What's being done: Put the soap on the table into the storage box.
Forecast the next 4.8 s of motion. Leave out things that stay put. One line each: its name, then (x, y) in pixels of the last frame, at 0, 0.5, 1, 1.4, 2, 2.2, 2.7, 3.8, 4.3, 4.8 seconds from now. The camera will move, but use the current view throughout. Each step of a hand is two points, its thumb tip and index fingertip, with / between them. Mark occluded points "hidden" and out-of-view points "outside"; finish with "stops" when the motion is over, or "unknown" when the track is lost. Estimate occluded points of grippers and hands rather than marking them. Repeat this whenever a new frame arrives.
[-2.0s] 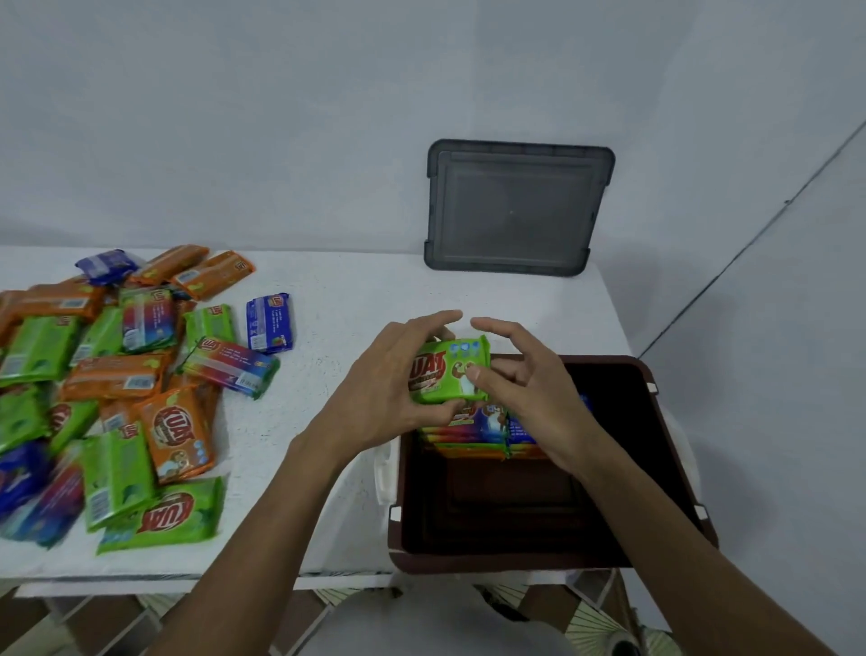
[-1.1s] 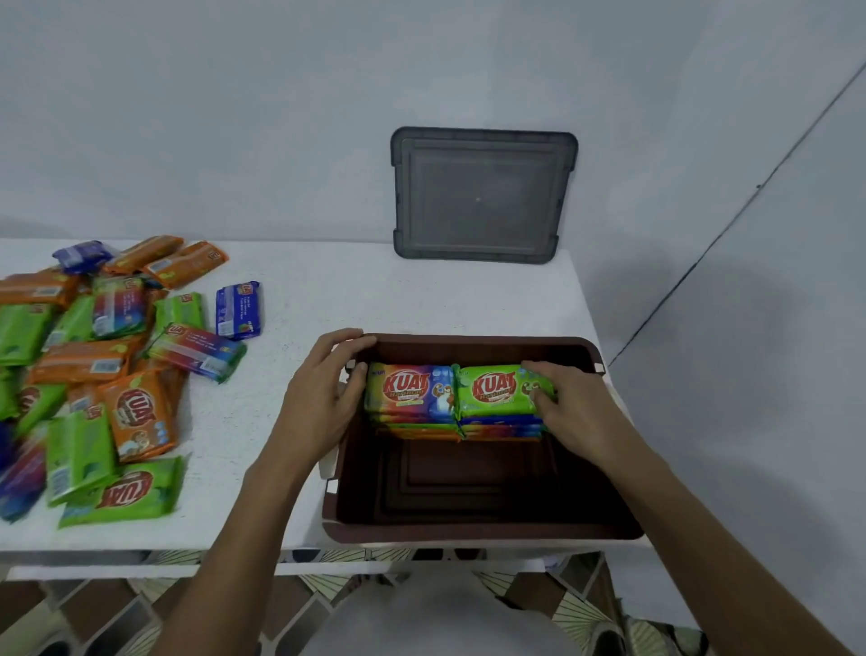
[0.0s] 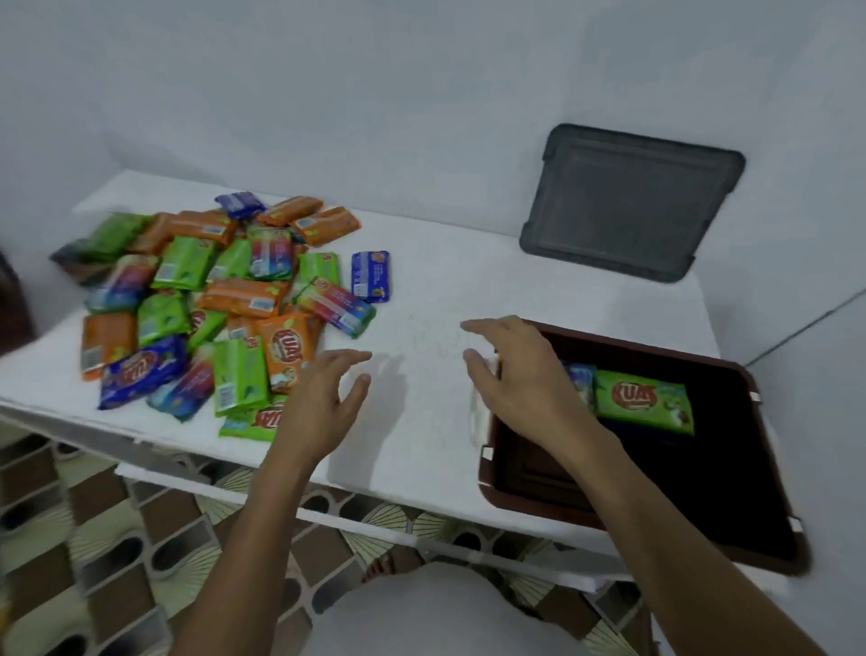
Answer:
orange soap packet: (288, 349) (283, 347) (300, 347) (389, 322) (591, 436) (559, 443) (538, 448) stops
green soap packet: (241, 373) (239, 365) (232, 359) (285, 324) (499, 352) (502, 355) (504, 357) (612, 353) (650, 419) (637, 466)
left hand: (366, 375)/(370, 354) (264, 386)/(218, 357) (241, 383)/(227, 341) (275, 345)/(281, 302) (474, 379)/(496, 333) (479, 375)/(497, 335) (484, 374)/(499, 334) (581, 346)/(594, 300) (537, 357)/(542, 331) (539, 379)/(542, 353)
right hand: (469, 351)/(462, 323) (280, 367)/(297, 340) (313, 338)/(313, 324) (421, 318)/(410, 303) (619, 452)/(602, 409) (580, 450)/(565, 417) (553, 460)/(541, 433) (624, 340)/(599, 318) (657, 398)/(654, 396) (648, 471)/(624, 441)

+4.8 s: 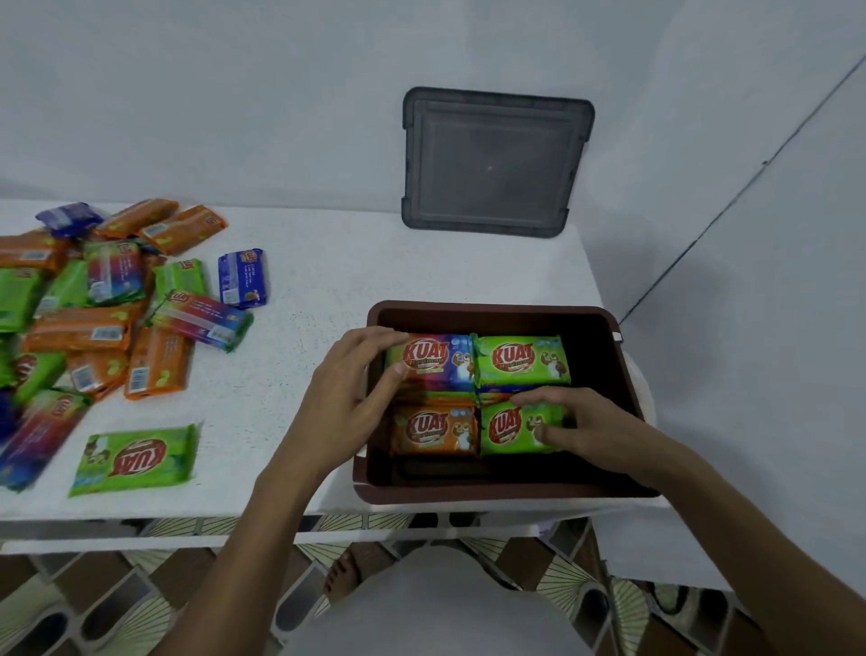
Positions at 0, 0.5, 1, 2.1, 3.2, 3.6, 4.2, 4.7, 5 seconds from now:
green soap packet: (134, 459) (134, 459) (134, 459) (156, 455) (427, 388) (456, 420) (434, 424) stops
rainbow soap packet: (37, 437) (37, 437) (37, 437) (72, 434) (283, 341) (363, 342) (371, 350) (428, 353) (523, 391)
left hand: (402, 364)/(408, 335) (403, 372)/(410, 342) (298, 389)/(317, 368) (75, 468)/(36, 444) (310, 378)/(243, 305) (375, 374)/(325, 319) (383, 378)/(340, 324) (430, 388)/(403, 319) (412, 363)/(397, 319)
right hand: (531, 428)/(507, 404) (535, 437)/(514, 409) (389, 382)/(379, 352) (161, 486)/(115, 411) (444, 370)/(435, 348) (471, 424)/(453, 390) (450, 433)/(442, 401) (473, 356)/(459, 332) (555, 392)/(537, 368)

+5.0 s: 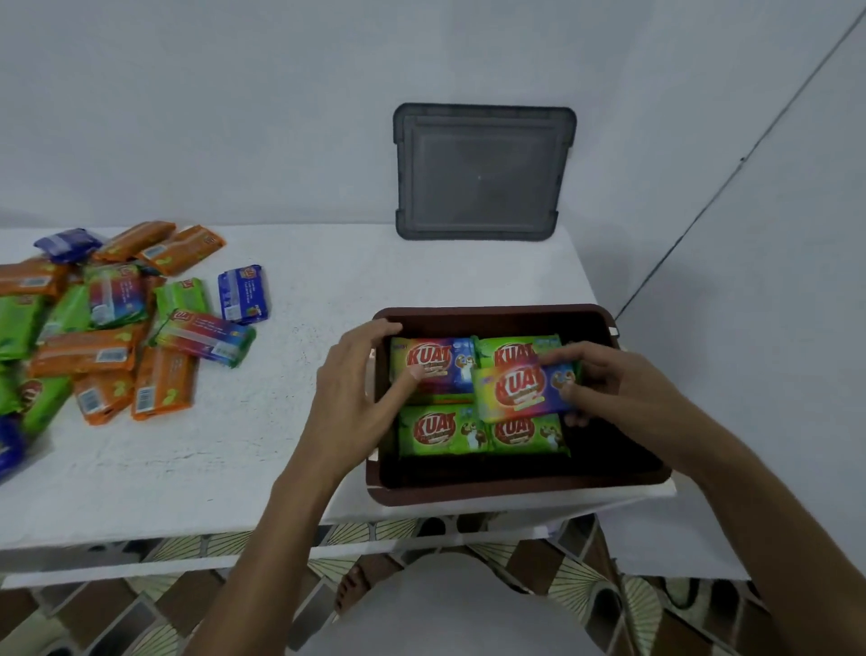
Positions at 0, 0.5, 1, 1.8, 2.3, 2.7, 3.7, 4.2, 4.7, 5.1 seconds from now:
rainbow soap packet: (526, 388) (525, 421) (520, 423) (512, 425) stops
rainbow soap packet: (204, 337) (204, 337) (204, 337) (199, 336) (207, 346) (226, 326) (471, 378) (444, 422) stops
orange soap packet: (164, 381) (164, 381) (164, 381) (164, 381) (163, 380) (152, 379) (373, 355) (371, 359) (374, 359) (394, 360)
left hand: (419, 366)/(401, 324) (405, 376)/(404, 354) (395, 378)/(398, 362) (193, 398)/(137, 394) (189, 402)/(128, 363) (182, 388)/(124, 344) (400, 381)/(385, 322) (403, 380)/(389, 325) (397, 391)/(386, 325) (414, 395)/(399, 312)
right hand: (559, 387)/(540, 365) (551, 425)/(536, 400) (513, 400)/(513, 375) (200, 353)/(199, 313) (208, 372)/(207, 331) (230, 305)/(226, 290) (503, 378)/(484, 347) (471, 418)/(453, 399) (441, 365)/(443, 369) (429, 360)/(424, 327)

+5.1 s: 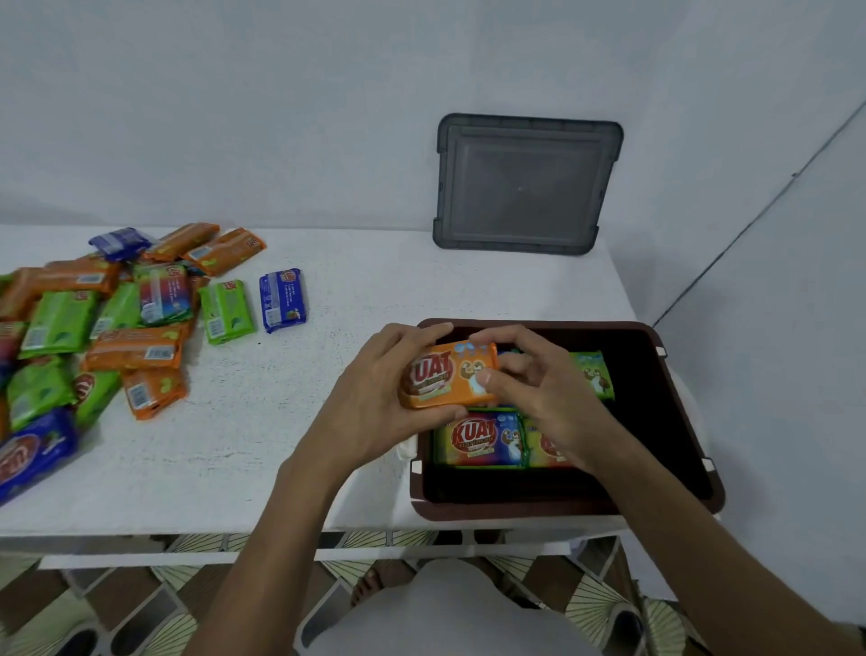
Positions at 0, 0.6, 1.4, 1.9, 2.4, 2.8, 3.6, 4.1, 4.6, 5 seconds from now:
orange soap packet: (448, 375) (577, 436) (562, 449) stops
blue soap packet: (283, 299) (283, 299) (283, 299) (281, 299) (297, 300) (314, 297) (510, 374) (485, 429) (478, 433) (480, 434)
green soap packet: (226, 311) (226, 311) (226, 311) (226, 311) (227, 310) (255, 310) (396, 367) (415, 375) (419, 376) (451, 375)
left hand: (462, 410)/(449, 324) (439, 397)/(436, 360) (407, 389)/(413, 363) (220, 332)/(202, 304) (251, 326)/(235, 314) (257, 347)/(241, 315) (415, 391)/(386, 311) (437, 400)/(416, 338) (439, 404)/(421, 339) (469, 409)/(451, 327)
right hand: (478, 374)/(474, 341) (603, 431)/(586, 413) (487, 357)/(480, 335) (282, 307)/(272, 286) (281, 328)/(280, 314) (308, 289)/(299, 271) (535, 366)/(524, 340) (509, 430)/(495, 402) (504, 413)/(500, 389) (474, 377)/(468, 340)

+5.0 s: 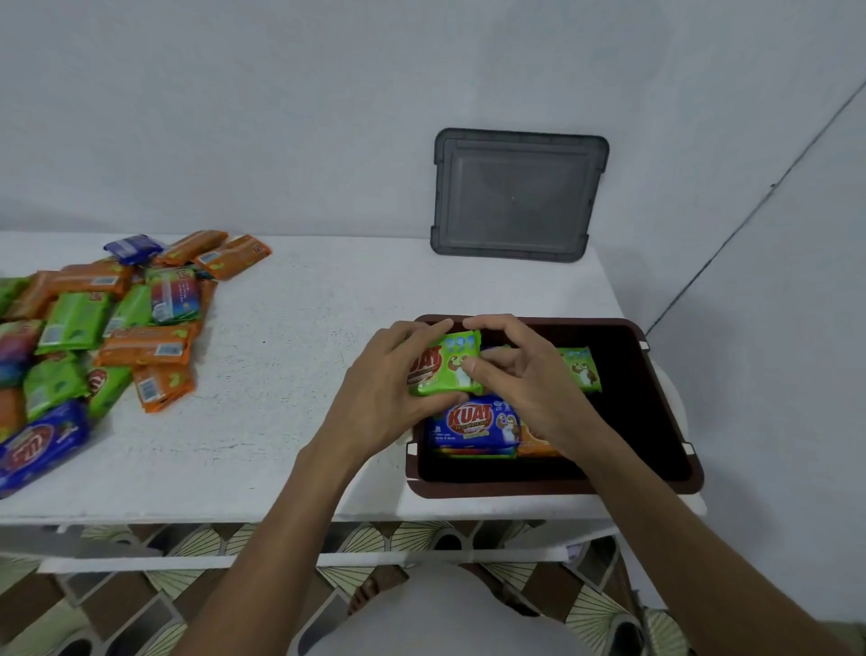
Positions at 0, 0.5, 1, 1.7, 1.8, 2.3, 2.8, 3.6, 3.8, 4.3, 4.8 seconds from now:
green soap packet: (445, 363) (567, 395) (556, 424) stops
orange soap packet: (233, 257) (233, 257) (233, 257) (233, 257) (233, 257) (225, 256) (227, 276) (340, 267) (408, 282) (529, 367) (475, 414)
orange soap packet: (145, 346) (145, 346) (145, 346) (145, 346) (145, 346) (166, 346) (167, 344) (246, 310) (311, 319) (400, 349) (403, 353)
left hand: (463, 393)/(445, 318) (443, 378)/(429, 338) (433, 386)/(431, 358) (322, 375)/(330, 356) (270, 363)/(276, 346) (161, 357)/(158, 319) (157, 357)/(156, 315) (221, 295)/(239, 271) (307, 320)/(307, 278) (401, 349)/(400, 299) (406, 350)/(405, 304)
right hand: (467, 362)/(461, 328) (602, 385)/(584, 367) (590, 415)/(573, 395) (401, 328)/(400, 315) (354, 301)/(354, 289) (221, 272)/(205, 247) (223, 279)/(204, 250) (341, 271)/(329, 236) (414, 287)/(406, 247) (546, 378)/(541, 332) (485, 412)/(474, 372)

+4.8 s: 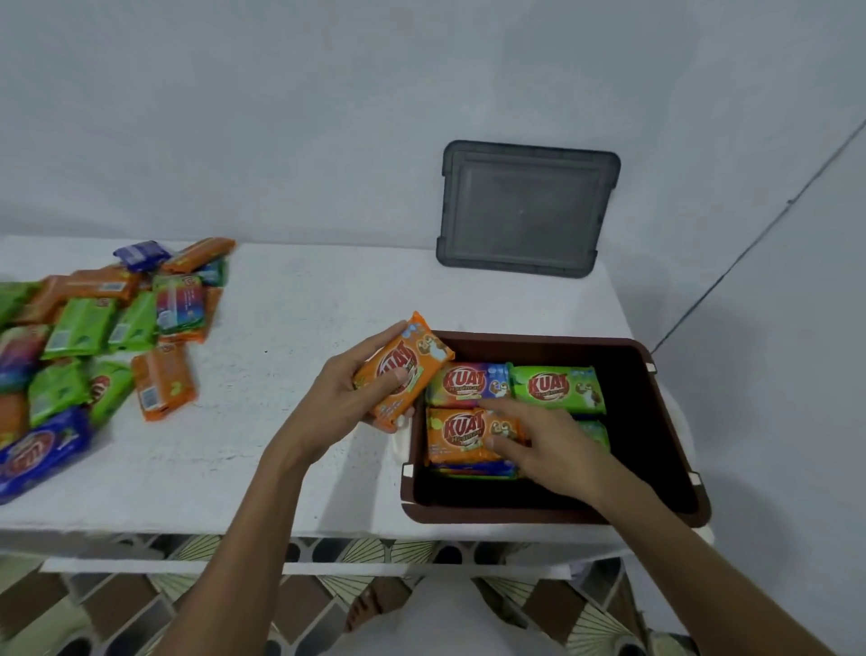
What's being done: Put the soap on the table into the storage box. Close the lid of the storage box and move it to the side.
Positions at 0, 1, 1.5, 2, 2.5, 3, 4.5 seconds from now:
orange soap packet: (402, 371) (449, 386) (594, 420) (562, 440) stops
gray plastic box lid: (525, 208) (525, 208) (525, 208) (525, 208) (525, 208) (525, 206) (530, 347)
left hand: (404, 369)/(405, 322) (452, 375)/(466, 342) (432, 365)/(444, 351) (429, 369)/(440, 359) (458, 296)/(464, 289) (453, 216)/(434, 208) (427, 321)/(408, 316)
right hand: (484, 434)/(475, 392) (491, 372)/(479, 338) (629, 422)/(608, 391) (586, 435)/(567, 408) (602, 293)/(591, 282) (594, 217)/(606, 217) (644, 332)/(638, 316)

